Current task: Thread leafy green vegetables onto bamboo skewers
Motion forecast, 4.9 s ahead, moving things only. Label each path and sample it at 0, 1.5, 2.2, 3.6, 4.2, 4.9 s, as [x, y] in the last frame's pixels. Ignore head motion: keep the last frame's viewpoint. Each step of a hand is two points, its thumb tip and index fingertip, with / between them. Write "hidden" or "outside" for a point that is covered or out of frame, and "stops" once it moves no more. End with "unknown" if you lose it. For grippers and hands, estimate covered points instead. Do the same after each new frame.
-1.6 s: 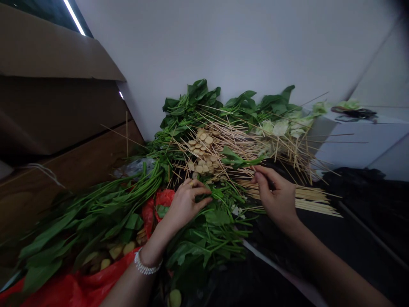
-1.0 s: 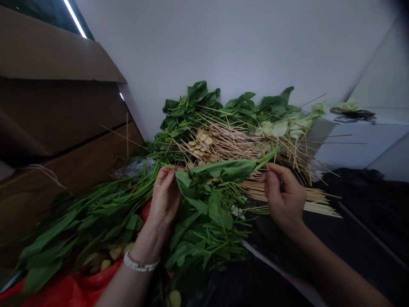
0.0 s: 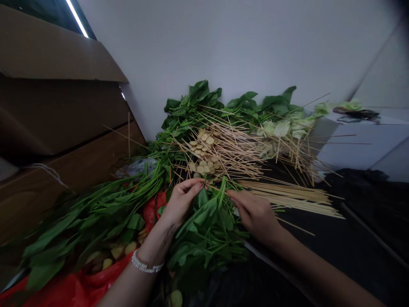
bamboo skewer with leafy greens: [225, 193] [222, 196] [274, 157] [258, 163] [269, 159] [252, 175]
leafy green sprig: [202, 198] [206, 213] hidden hidden hidden hidden
left hand: [205, 185]/[205, 181] [217, 194]/[215, 194] [220, 214]/[219, 215] [227, 221]/[234, 214] [228, 212]/[229, 211] [197, 179]/[198, 171]
right hand: [234, 201]/[225, 193] [232, 204]/[222, 198] [276, 164]/[274, 158] [263, 172]/[257, 167] [275, 168]/[269, 161] [259, 179]/[252, 178]

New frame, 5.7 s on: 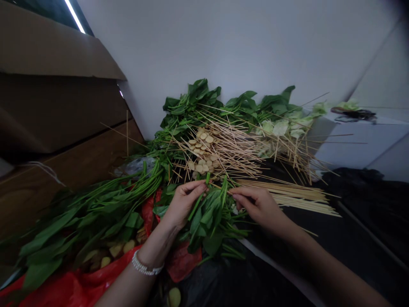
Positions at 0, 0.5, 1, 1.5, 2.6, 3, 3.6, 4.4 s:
bamboo skewer with leafy greens: [225, 191] [225, 192] [223, 194] [266, 158] [266, 164] [228, 195] [225, 194] [252, 166]
leafy green sprig: hidden hidden hidden hidden [192, 179] [204, 189] [203, 197] hidden
left hand: [208, 186]/[208, 182] [209, 189]/[206, 184] [213, 193]/[211, 189] [214, 195]/[213, 197] [193, 175]/[193, 170] [205, 185]/[204, 177] [205, 187]/[204, 183] [196, 179]/[199, 173]
right hand: [235, 196]/[225, 196] [234, 197]/[224, 196] [231, 199]/[221, 201] [269, 165]/[263, 161] [270, 172]/[262, 171] [234, 201]/[226, 203] [234, 199]/[224, 201] [257, 173]/[250, 171]

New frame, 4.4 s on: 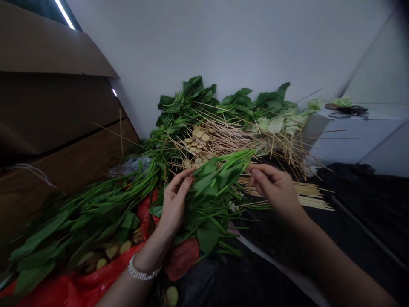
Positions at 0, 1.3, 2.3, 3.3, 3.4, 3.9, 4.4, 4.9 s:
bamboo skewer with leafy greens: [247, 164] [245, 173] [221, 193] [254, 160] [259, 155] [254, 158] [266, 155] [226, 203]
leafy green sprig: hidden [191, 170] [199, 198] hidden hidden hidden hidden hidden
left hand: [192, 178]/[194, 171] [192, 179]/[188, 177] [204, 187]/[203, 182] [182, 174]/[189, 172] [191, 177]/[196, 179] [220, 217]/[220, 216] [180, 173]/[183, 170] [197, 183]/[196, 177]
right hand: [252, 170]/[245, 169] [248, 181]/[241, 183] [227, 198]/[220, 199] [257, 167]/[250, 167] [265, 161]/[259, 159] [259, 165]/[252, 164] [270, 164]/[262, 165] [234, 208]/[227, 211]

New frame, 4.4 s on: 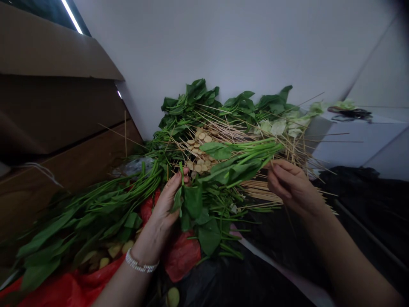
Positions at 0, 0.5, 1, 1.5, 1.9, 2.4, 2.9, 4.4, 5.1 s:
bamboo skewer with leafy greens: [268, 157] [228, 205] [223, 198] [221, 200] [218, 201] [216, 204] [218, 199] [289, 85] [234, 101]
leafy green sprig: [187, 200] [193, 203] [193, 211] [194, 212] hidden hidden hidden hidden hidden
left hand: [184, 174]/[186, 171] [200, 184]/[198, 178] [207, 191]/[205, 188] [209, 193]/[206, 191] [216, 204]/[217, 198] [218, 208]/[218, 202] [207, 192]/[206, 188] [182, 181]/[182, 163] [201, 194]/[203, 178]
right hand: [273, 166]/[265, 167] [236, 209]/[229, 213] [230, 203]/[223, 207] [228, 203]/[221, 207] [226, 206]/[220, 208] [224, 208]/[222, 216] [226, 202]/[224, 209] [319, 158]/[301, 152] [248, 111]/[245, 110]

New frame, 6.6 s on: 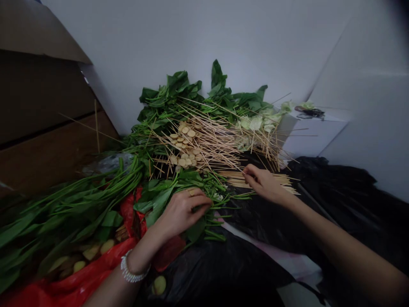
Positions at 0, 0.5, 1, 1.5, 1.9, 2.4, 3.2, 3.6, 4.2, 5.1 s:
bamboo skewer: hidden [237, 174] [222, 174] [213, 184] [214, 185] [213, 188] [229, 164] [227, 167] [226, 167] [212, 184]
thick green stem: [214, 235] [218, 232] [180, 185] [177, 184] [179, 183] [182, 186] [210, 171] [207, 174] [207, 174] [193, 203]
left hand: [209, 205]/[215, 204] [224, 235]/[224, 233] [180, 173]/[183, 170] [179, 173]/[180, 170] [183, 175]/[184, 174] [189, 180]/[188, 179] [187, 188]/[191, 185] [181, 178]/[185, 176] [187, 187]/[192, 183] [182, 177]/[181, 172]
right hand: [246, 175]/[246, 178] [227, 169]/[225, 173] [217, 173]/[212, 174] [216, 186]/[204, 182] [216, 187]/[204, 183] [213, 189]/[202, 187] [230, 165]/[225, 166] [227, 168]/[222, 169] [226, 169]/[221, 170] [214, 187]/[206, 187]

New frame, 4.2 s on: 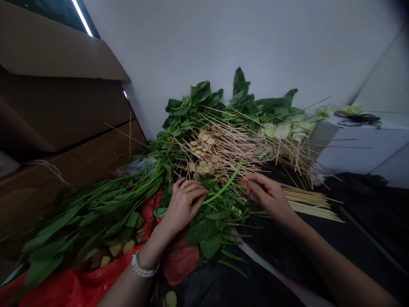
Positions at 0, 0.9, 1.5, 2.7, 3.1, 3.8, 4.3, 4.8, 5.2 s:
bamboo skewer: [247, 180] [230, 197] [230, 201] [230, 200] [229, 202] [240, 188] [260, 177] [232, 199] [228, 201]
thick green stem: [226, 186] [209, 215] [208, 216] [209, 215] [207, 217] [212, 207] [245, 198] [209, 224] [205, 221]
broad green leaf with stalk: hidden [200, 193] [200, 199] [200, 200] [199, 202] [207, 194] [238, 179] [206, 209] [205, 206]
left hand: [204, 196]/[210, 194] [200, 187]/[199, 181] [202, 188]/[200, 184] [203, 188]/[203, 186] [205, 189]/[204, 188] [189, 180]/[198, 183] [197, 198]/[195, 198] [190, 181]/[189, 182] [197, 185]/[196, 187]
right hand: [248, 182]/[241, 182] [233, 200]/[224, 199] [231, 202]/[222, 201] [233, 202]/[223, 202] [232, 204]/[220, 203] [242, 191]/[234, 190] [257, 177]/[255, 184] [235, 200]/[230, 206] [231, 204]/[224, 207]

